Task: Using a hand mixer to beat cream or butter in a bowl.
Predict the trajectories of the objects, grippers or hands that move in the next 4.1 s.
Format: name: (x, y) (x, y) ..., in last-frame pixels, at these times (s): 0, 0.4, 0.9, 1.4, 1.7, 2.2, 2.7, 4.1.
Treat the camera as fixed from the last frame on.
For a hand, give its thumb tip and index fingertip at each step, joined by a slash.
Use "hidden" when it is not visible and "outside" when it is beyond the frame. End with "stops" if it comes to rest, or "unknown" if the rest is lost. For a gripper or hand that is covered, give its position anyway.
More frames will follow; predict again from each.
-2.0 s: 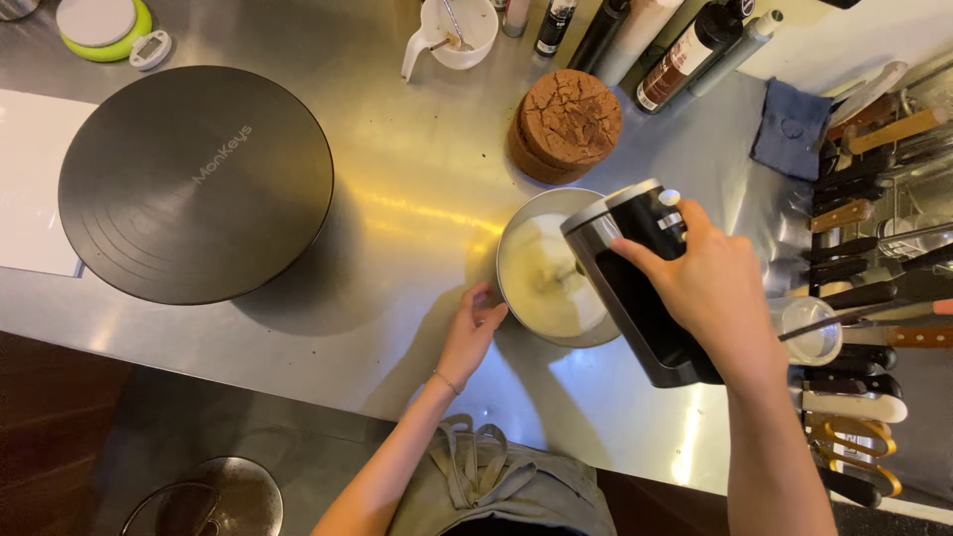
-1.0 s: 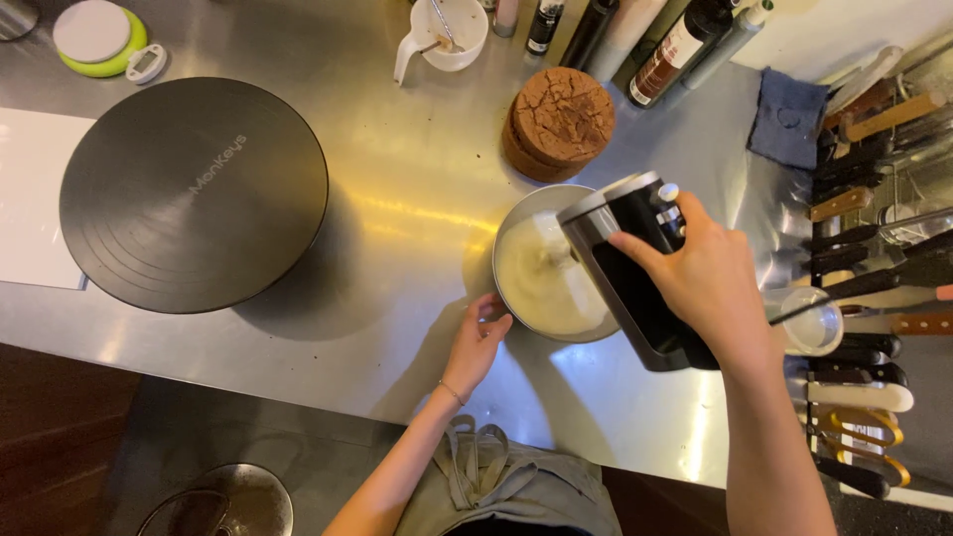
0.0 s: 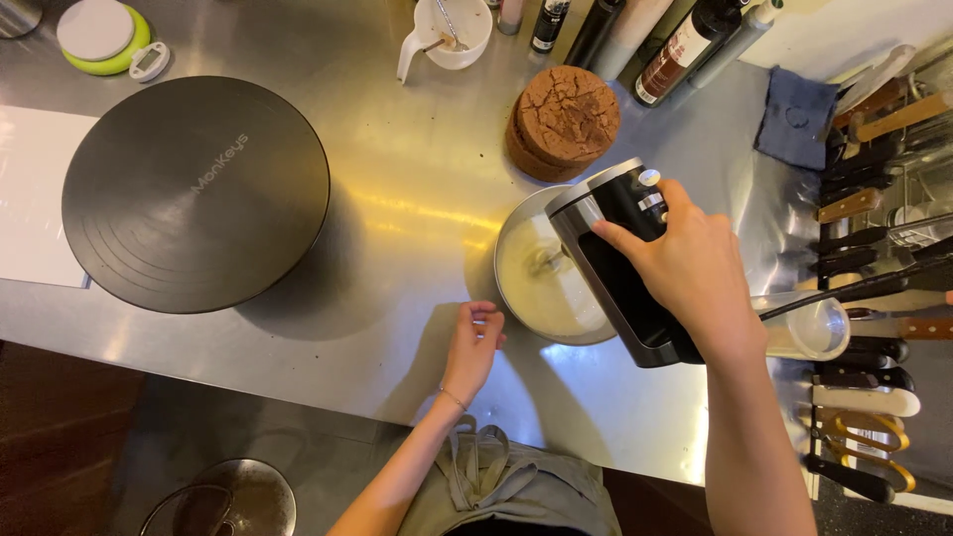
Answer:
black and silver hand mixer: (624, 262) (621, 261) (622, 254) (623, 259) (632, 279) (631, 257) (625, 235) (645, 261)
left hand: (498, 315)/(491, 308) (498, 314)/(499, 321) (501, 315)/(489, 356) (497, 315)/(489, 355) (498, 315)/(490, 357) (498, 317)/(490, 357) (497, 310)/(498, 348) (543, 332)/(534, 308)
right hand: (599, 226)/(650, 189) (596, 224)/(649, 189) (596, 217)/(650, 185) (598, 221)/(651, 193) (605, 243)/(659, 210) (606, 218)/(658, 195) (598, 197)/(655, 163) (620, 218)/(676, 206)

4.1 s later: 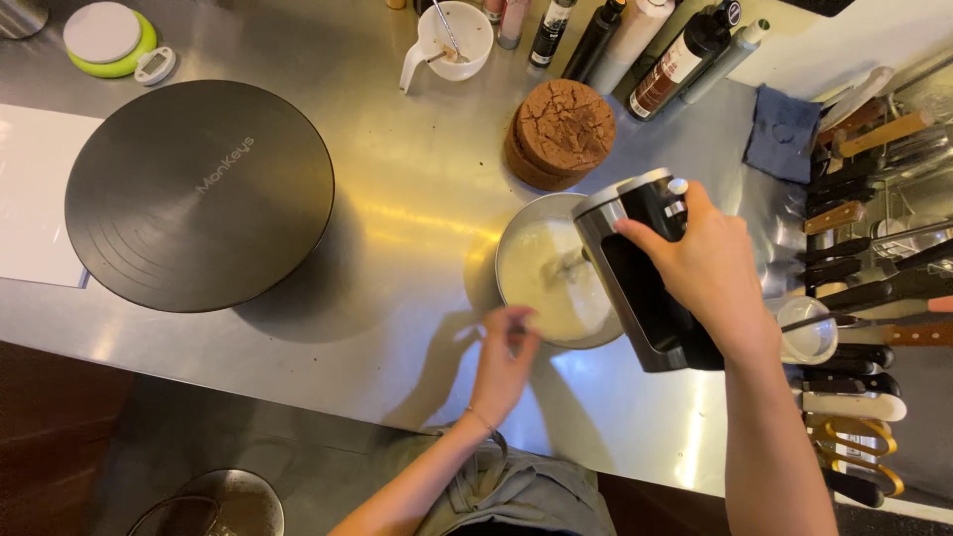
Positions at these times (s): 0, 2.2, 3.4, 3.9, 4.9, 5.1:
black and silver hand mixer: (646, 268) (675, 287) (628, 258) (629, 272) (663, 302) (652, 270)
right hand: (622, 225)/(676, 215) (650, 243)/(706, 230) (601, 213)/(652, 199) (597, 231)/(644, 210) (629, 262)/(675, 233) (626, 228)/(671, 216)

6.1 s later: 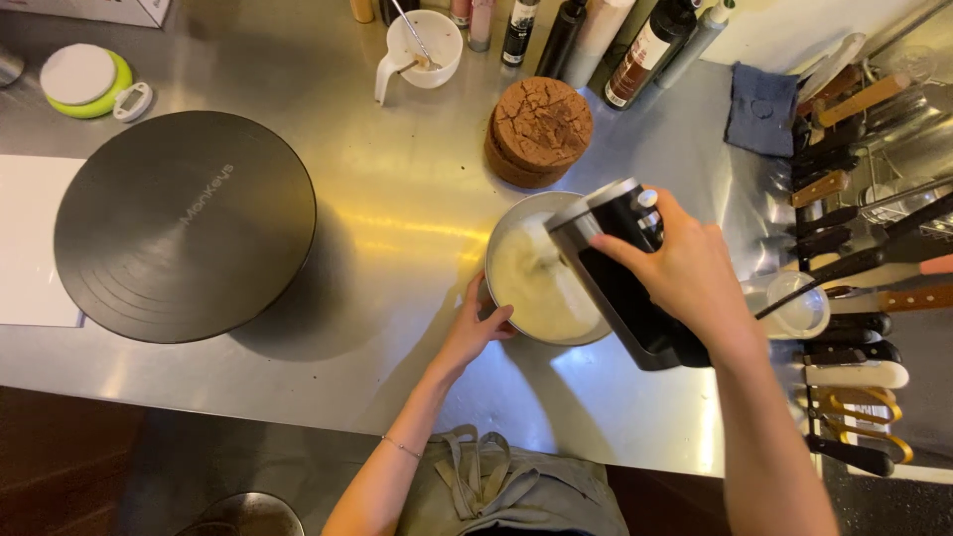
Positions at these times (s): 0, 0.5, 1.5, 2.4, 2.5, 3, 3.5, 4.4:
black and silver hand mixer: (625, 274) (640, 291) (634, 276) (620, 258) (621, 275) (634, 285) (625, 257) (635, 267)
left hand: (509, 309)/(486, 268) (513, 314)/(488, 271) (637, 217)/(644, 193) (499, 241)/(483, 216) (495, 275)/(473, 250) (504, 300)/(489, 278) (531, 262)/(521, 250) (544, 364)/(519, 375)
right hand: (598, 241)/(639, 210) (604, 255)/(645, 223) (598, 244)/(629, 219) (591, 225)/(634, 205) (590, 239)/(632, 214) (597, 250)/(633, 217) (593, 218)/(636, 200) (611, 233)/(648, 209)

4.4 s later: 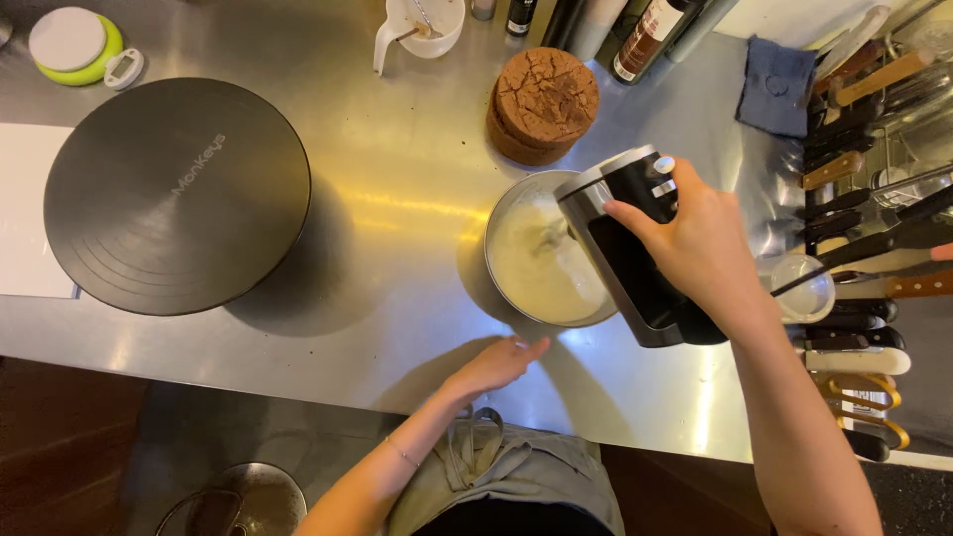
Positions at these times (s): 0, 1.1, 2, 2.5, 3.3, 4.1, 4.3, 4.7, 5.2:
black and silver hand mixer: (637, 246) (632, 262) (619, 235) (625, 248) (640, 242) (616, 235) (608, 236) (613, 236) (604, 224)
left hand: (544, 345)/(519, 356) (516, 306)/(491, 264) (497, 273)/(486, 242) (507, 296)/(489, 265) (516, 303)/(488, 263) (512, 307)/(491, 274) (499, 294)/(483, 263) (482, 257)/(481, 241) (509, 292)/(476, 260)
right hand: (613, 210)/(653, 185) (601, 226)/(638, 193) (594, 198)/(634, 178) (601, 216)/(637, 185) (603, 213)/(640, 173) (584, 204)/(626, 179) (576, 203)/(615, 175) (580, 202)/(620, 176) (573, 189)/(619, 169)

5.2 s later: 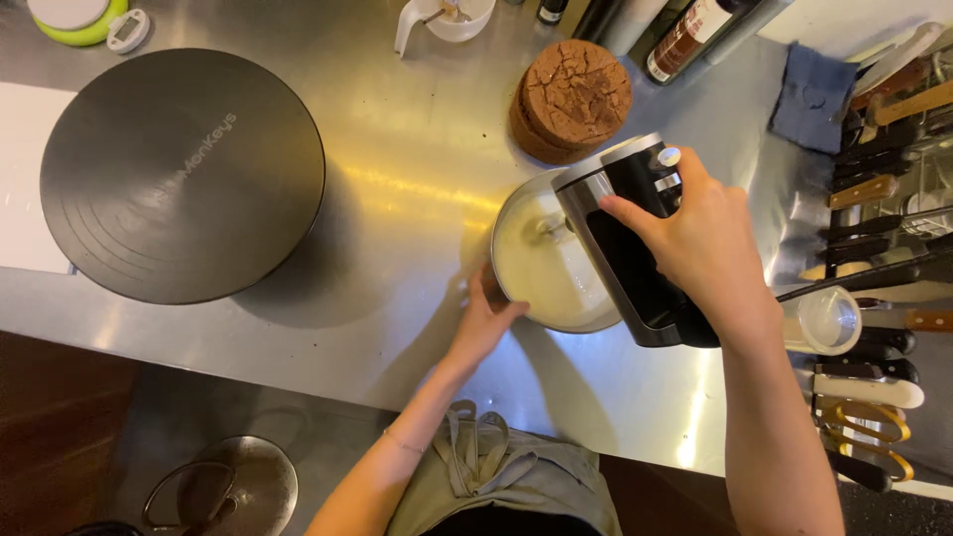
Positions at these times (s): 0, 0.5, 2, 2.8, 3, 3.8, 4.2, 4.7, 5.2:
black and silver hand mixer: (634, 240) (642, 248) (631, 271) (656, 262) (634, 254) (645, 273) (641, 271) (650, 299) (636, 266)
metal mixing bowl of cream: (566, 250) (572, 261) (559, 273) (568, 265) (568, 274) (568, 274) (568, 274) (572, 257) (576, 258)
left hand: (520, 294)/(488, 259) (504, 264)/(500, 234) (493, 269)/(480, 235) (505, 299)/(490, 255) (509, 289)/(479, 249) unknown
right hand: (605, 201)/(655, 181) (614, 209)/(662, 186) (600, 247)/(638, 201) (630, 220)/(677, 196) (606, 211)/(661, 199) (614, 227)/(670, 202) (611, 225)/(666, 216) (620, 259)/(668, 238) (611, 229)/(654, 209)

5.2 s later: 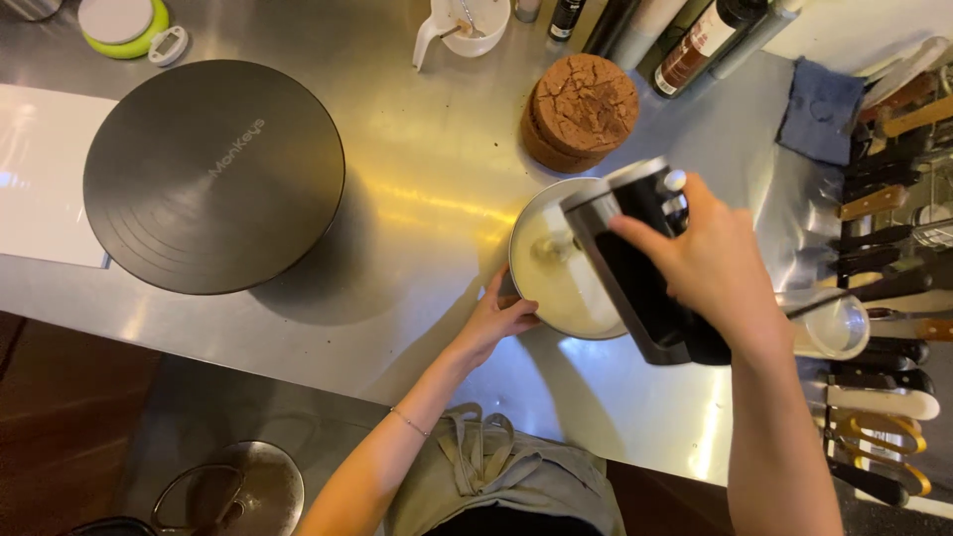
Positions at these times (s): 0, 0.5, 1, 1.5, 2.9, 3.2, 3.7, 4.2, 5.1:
black and silver hand mixer: (643, 261) (665, 264) (664, 285) (672, 278) (664, 282) (657, 278) (672, 279) (680, 259) (670, 243)
left hand: (531, 305)/(508, 263) (522, 293)/(503, 256) (530, 301)/(502, 266) (526, 305)/(506, 273) (509, 272)/(487, 247) (538, 310)/(516, 282) (517, 288)/(499, 262) (540, 309)/(518, 274) (535, 295)/(510, 255)
right hand: (619, 224)/(661, 205) (642, 233)/(684, 210) (638, 255)/(682, 223) (636, 242)/(682, 210) (633, 247)/(679, 216) (628, 244)/(674, 218) (641, 244)/(686, 215) (654, 227)/(703, 208) (642, 201)/(691, 187)

